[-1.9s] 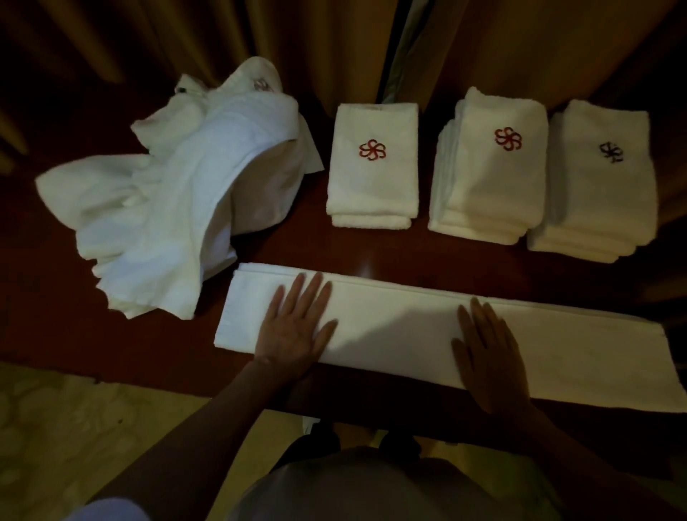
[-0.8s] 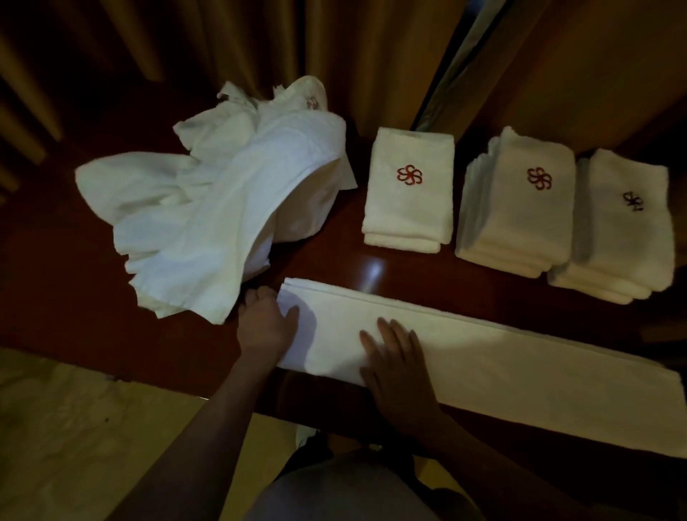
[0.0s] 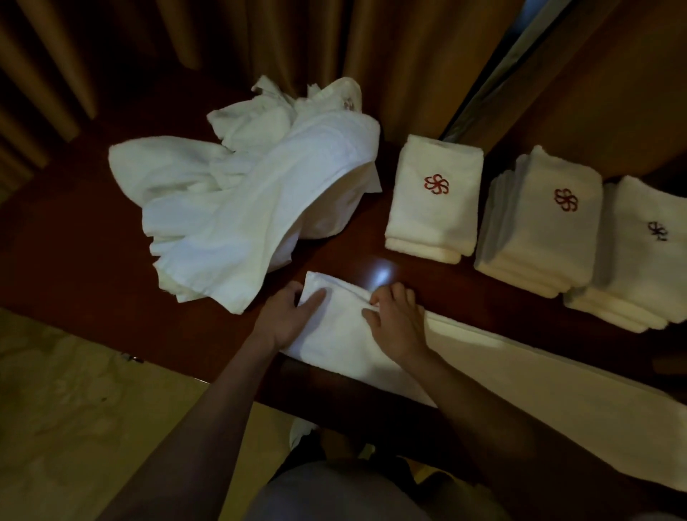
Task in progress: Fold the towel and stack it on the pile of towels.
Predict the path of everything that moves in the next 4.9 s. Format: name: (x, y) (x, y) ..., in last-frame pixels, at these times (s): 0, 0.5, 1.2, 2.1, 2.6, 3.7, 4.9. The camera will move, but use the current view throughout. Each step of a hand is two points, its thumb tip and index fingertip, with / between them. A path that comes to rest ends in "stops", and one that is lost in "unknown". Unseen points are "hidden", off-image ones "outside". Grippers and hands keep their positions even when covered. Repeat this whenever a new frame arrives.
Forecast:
white towel with red flower emblem: (472, 374) (436, 373) (423, 374) (497, 386) (497, 378) (531, 394) (520, 398)
left hand: (325, 290)/(313, 299) (313, 299)/(300, 287) (294, 298)/(289, 292) (405, 366)/(384, 366) (410, 386)/(393, 351) (415, 400)/(418, 346) (459, 324)/(436, 320)
right hand: (364, 311)/(374, 300) (300, 306)/(293, 299) (313, 304)/(305, 309) (459, 310)/(455, 302) (530, 346)/(542, 346) (534, 396)/(531, 394) (539, 394)/(545, 375)

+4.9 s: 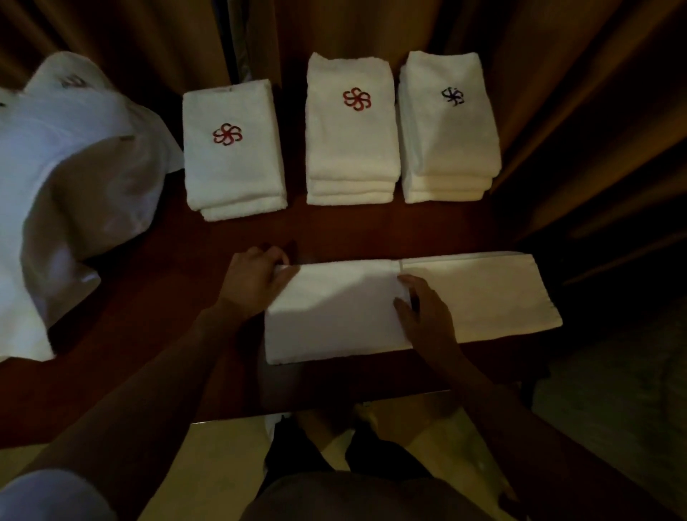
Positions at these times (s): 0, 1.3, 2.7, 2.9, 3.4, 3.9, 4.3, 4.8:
white towel with red flower emblem: (397, 306) (387, 296) (342, 306) stops
left hand: (295, 267)/(284, 271) (334, 317)/(303, 283) (249, 313)/(273, 314) (270, 292)/(278, 310) (268, 298)/(266, 302) (298, 286)/(275, 260) (296, 284)/(283, 266) (294, 314)/(276, 350)
right hand: (395, 297)/(401, 277) (502, 288)/(529, 286) (264, 321)/(274, 317) (276, 327)/(268, 319) (365, 288)/(365, 258) (355, 298)/(352, 271) (352, 299)/(354, 272) (342, 279)/(359, 263)

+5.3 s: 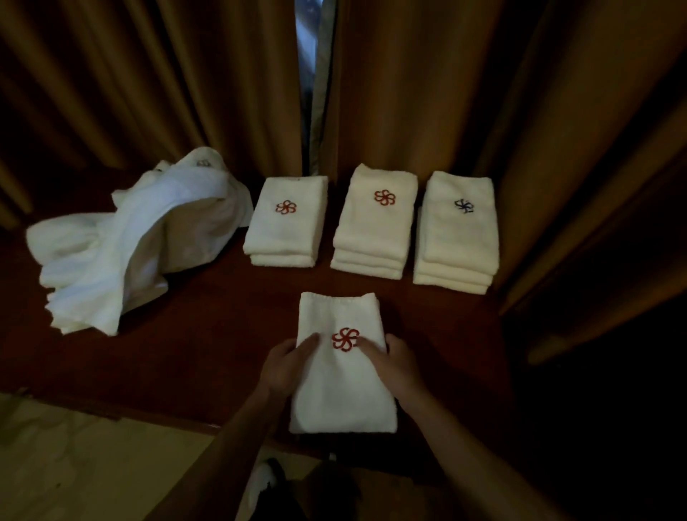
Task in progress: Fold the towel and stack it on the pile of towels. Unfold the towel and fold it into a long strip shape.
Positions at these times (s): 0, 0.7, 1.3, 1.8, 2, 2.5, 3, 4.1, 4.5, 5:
white towel with red flower emblem: (343, 361) (380, 196) (379, 206) (380, 207) (374, 200) stops
white towel with red flower emblem: (129, 231) (129, 231) (129, 231) (129, 231) (129, 231) (129, 231) (172, 230) (121, 232) (184, 176) (298, 287)
left hand: (320, 334)/(320, 342) (362, 158)/(362, 169) (359, 177)/(352, 177) (358, 186)/(348, 194) (349, 194)/(339, 210) (214, 218)/(214, 228) (146, 217)/(135, 195) (32, 170)/(29, 173) (103, 191)/(114, 186) (201, 258)/(207, 230)
right hand: (357, 337)/(365, 344) (407, 175)/(409, 187) (405, 185)/(411, 193) (398, 195)/(419, 197) (394, 192)/(411, 181) (241, 216)/(246, 214) (176, 205)/(192, 174) (110, 176)/(118, 173) (136, 107)/(121, 93) (386, 263)/(389, 240)

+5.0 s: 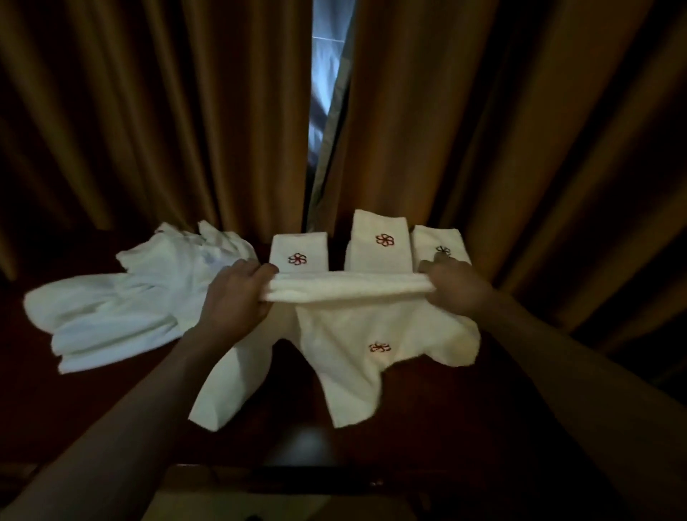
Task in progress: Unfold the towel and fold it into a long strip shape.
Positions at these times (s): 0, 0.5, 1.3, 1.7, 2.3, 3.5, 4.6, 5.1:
white towel with red flower emblem: (338, 322) (359, 349) (331, 377) (343, 386) (340, 419) (346, 409) (308, 390) (333, 387)
left hand: (266, 301)/(271, 276) (275, 349)/(265, 337) (259, 379)/(262, 350) (260, 405)/(266, 364) (270, 355)/(245, 343) (266, 368)/(234, 339) (429, 405)/(407, 374) (469, 425)/(456, 403)
right hand: (421, 292)/(418, 275) (464, 319)/(469, 321) (400, 384)/(401, 360) (433, 405)/(427, 375) (398, 386)/(404, 365) (419, 396)/(443, 382) (450, 373)/(451, 374) (451, 337)/(447, 324)

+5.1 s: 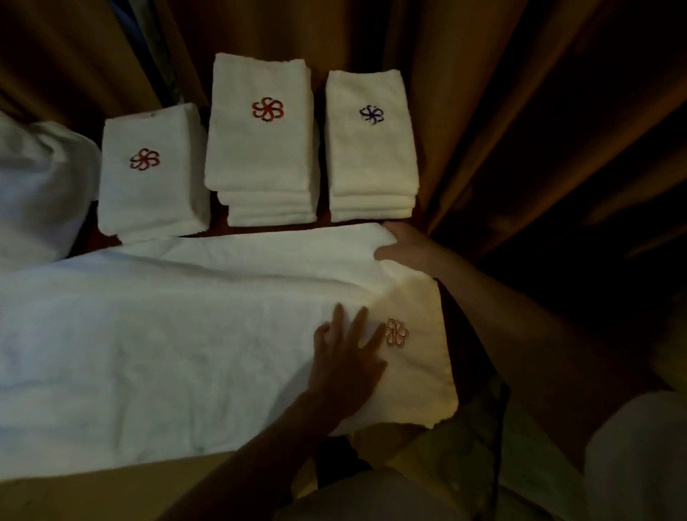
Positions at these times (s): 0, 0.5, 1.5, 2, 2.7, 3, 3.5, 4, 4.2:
white towel with red flower emblem: (199, 349) (216, 360) (213, 366) (217, 373) (220, 365) (220, 365) (225, 359) (215, 365) (208, 365)
left hand: (381, 363)/(374, 332) (378, 348)/(376, 313) (325, 369)/(311, 324) (210, 321)/(217, 324) (122, 300)/(40, 288) (29, 311)/outside (5, 341)/(5, 330) (80, 331)/(46, 302) (231, 357)/(214, 307)
right hand: (371, 252)/(372, 232) (415, 273)/(417, 266) (360, 318)/(364, 313) (314, 351)/(330, 329) (236, 367)/(232, 348) (243, 345)/(245, 332) (255, 339)/(259, 327) (281, 351)/(291, 331) (253, 344)/(263, 325)

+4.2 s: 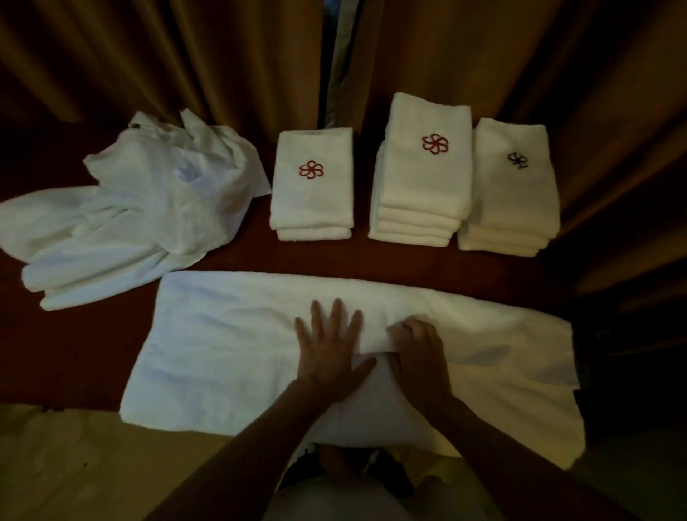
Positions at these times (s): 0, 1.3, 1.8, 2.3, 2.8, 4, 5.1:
white towel with red flower emblem: (354, 360) (380, 357) (384, 360) (378, 365) (380, 369) (380, 369) (346, 365)
left hand: (375, 356)/(357, 308) (395, 348)/(394, 331) (417, 366)/(426, 351) (424, 365)/(430, 343) (409, 352)/(402, 336) (342, 354)/(339, 345) (206, 280)/(190, 291)
right hand: (393, 348)/(398, 333) (530, 379)/(536, 369) (526, 390)/(535, 375) (539, 398)/(543, 386) (455, 361)/(460, 333) (383, 375)/(400, 334) (316, 355)/(332, 340)

